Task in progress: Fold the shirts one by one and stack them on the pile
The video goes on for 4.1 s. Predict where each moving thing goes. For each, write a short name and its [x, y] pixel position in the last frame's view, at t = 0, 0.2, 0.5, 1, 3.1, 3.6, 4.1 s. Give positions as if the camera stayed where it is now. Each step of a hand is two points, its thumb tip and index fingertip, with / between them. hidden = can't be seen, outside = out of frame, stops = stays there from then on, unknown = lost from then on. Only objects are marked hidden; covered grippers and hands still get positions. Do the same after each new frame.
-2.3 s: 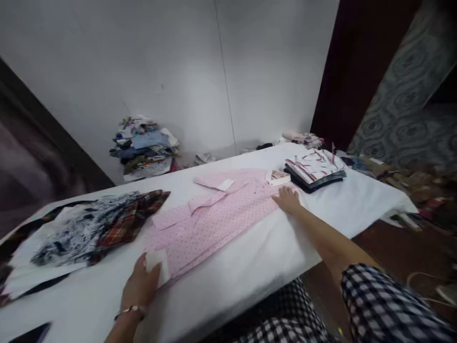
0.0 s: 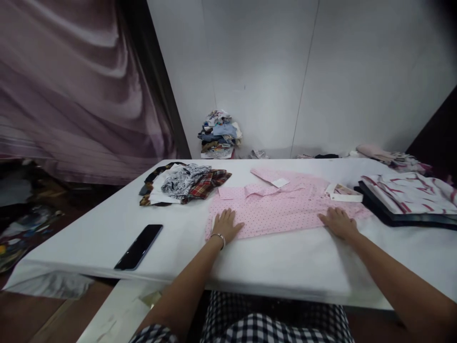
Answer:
right hand: [319, 214]/[327, 208] [289, 208]/[293, 197] [273, 217]/[275, 208] [278, 190]/[278, 186] unknown

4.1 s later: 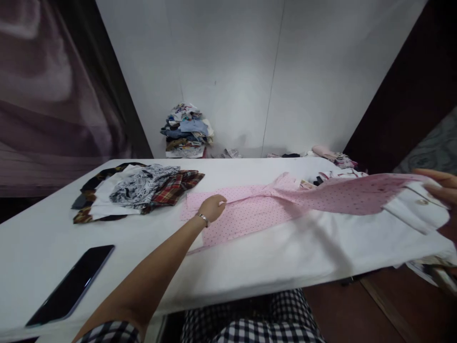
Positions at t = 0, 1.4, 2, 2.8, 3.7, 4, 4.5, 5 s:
pink dotted shirt with white cuffs: [261, 208] [253, 207] [250, 204] [252, 209] [252, 199] [249, 206] [249, 202] [245, 203]
left hand: [224, 202]/[227, 202] [308, 231]/[311, 232] [230, 219]/[235, 213] [205, 202]/[210, 203] [213, 149]/[220, 150] [224, 194]/[223, 187] [213, 175]/[211, 178] [221, 243]/[226, 234]

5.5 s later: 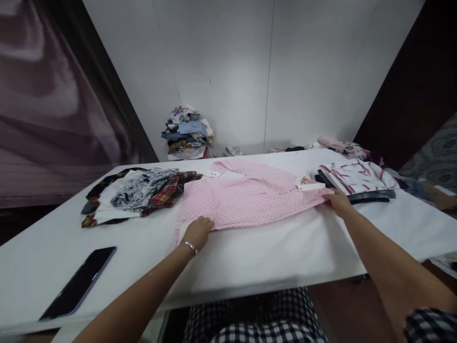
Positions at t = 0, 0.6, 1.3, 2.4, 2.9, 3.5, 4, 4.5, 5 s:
pink dotted shirt with white cuffs: [253, 198] [252, 209] [247, 213] [246, 210] [244, 215] [244, 213] [249, 218] [239, 221] [242, 219]
left hand: [205, 231]/[213, 232] [198, 255]/[207, 242] [177, 227]/[176, 219] [220, 231]/[215, 219] [217, 234]/[215, 219] [218, 235]/[215, 219] [221, 232]/[216, 219] [225, 212]/[241, 203] [228, 201]/[229, 202]

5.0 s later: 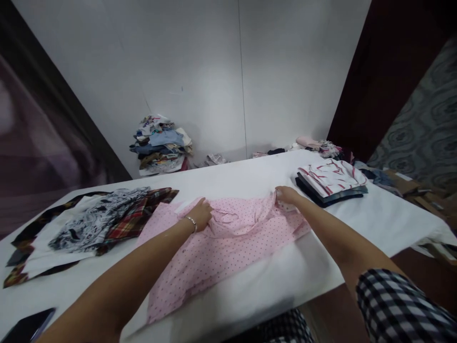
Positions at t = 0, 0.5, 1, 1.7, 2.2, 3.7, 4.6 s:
pink dotted shirt with white cuffs: [225, 238] [227, 227] [223, 231] [220, 237] [218, 243] [232, 239] [222, 252]
left hand: [207, 220]/[209, 221] [213, 157]/[210, 157] [250, 229]/[255, 219] [244, 229]/[243, 234] [199, 227]/[202, 227] [184, 240]/[188, 241] [151, 260]/[158, 260]
right hand: [279, 197]/[276, 189] [282, 183]/[278, 181] [251, 212]/[250, 206] [252, 229]/[251, 219] [263, 204]/[262, 197] unknown

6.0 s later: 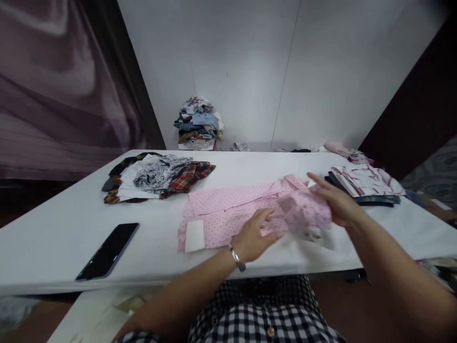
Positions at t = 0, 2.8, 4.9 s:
pink dotted shirt with white cuffs: [253, 212] [258, 214] [263, 210]
left hand: [279, 234]/[274, 210] [194, 194]/[193, 193] unknown

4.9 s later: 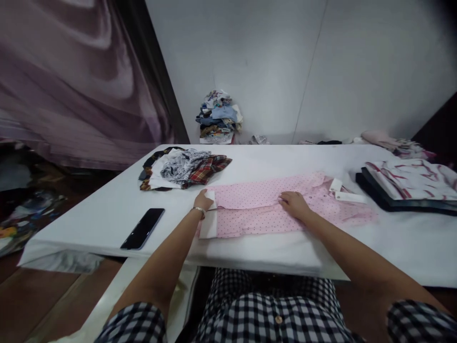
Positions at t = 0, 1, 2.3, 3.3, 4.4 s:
pink dotted shirt with white cuffs: [277, 205] [265, 206] [272, 204] [270, 207] [268, 205]
right hand: [280, 200]/[278, 200] [329, 177]/[337, 173] [329, 178]/[329, 173] [329, 179]/[321, 177] [328, 193]/[321, 186]

